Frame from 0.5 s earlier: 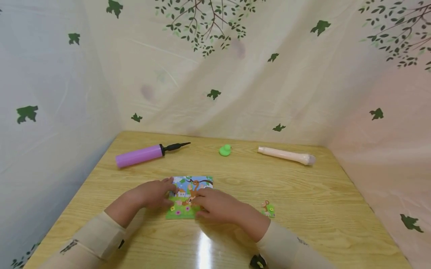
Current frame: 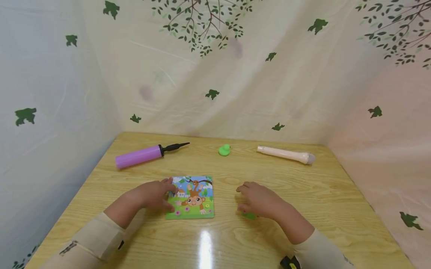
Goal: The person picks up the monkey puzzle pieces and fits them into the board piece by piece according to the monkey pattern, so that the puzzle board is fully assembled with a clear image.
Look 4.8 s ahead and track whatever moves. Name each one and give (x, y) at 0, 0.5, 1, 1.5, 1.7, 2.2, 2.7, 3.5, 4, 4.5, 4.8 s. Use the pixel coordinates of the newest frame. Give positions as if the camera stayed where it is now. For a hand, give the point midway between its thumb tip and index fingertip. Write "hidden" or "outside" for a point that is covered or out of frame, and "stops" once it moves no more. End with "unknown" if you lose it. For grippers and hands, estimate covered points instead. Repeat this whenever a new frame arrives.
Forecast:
green puzzle piece with pink flower: (250, 214) (247, 208) (232, 206) (199, 204) (189, 208) (188, 211) stops
right hand: (238, 201) (247, 210) (233, 207) (201, 205) (194, 207) (189, 208) (187, 209) (213, 205) (255, 197) (265, 212) (262, 210)

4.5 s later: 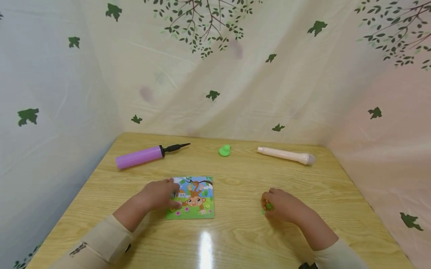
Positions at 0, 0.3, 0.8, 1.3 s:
green puzzle piece with monkey ear and yellow flower: (267, 207) (263, 206) (239, 204) (207, 205)
right hand: (265, 212) (262, 210) (238, 206) (208, 207)

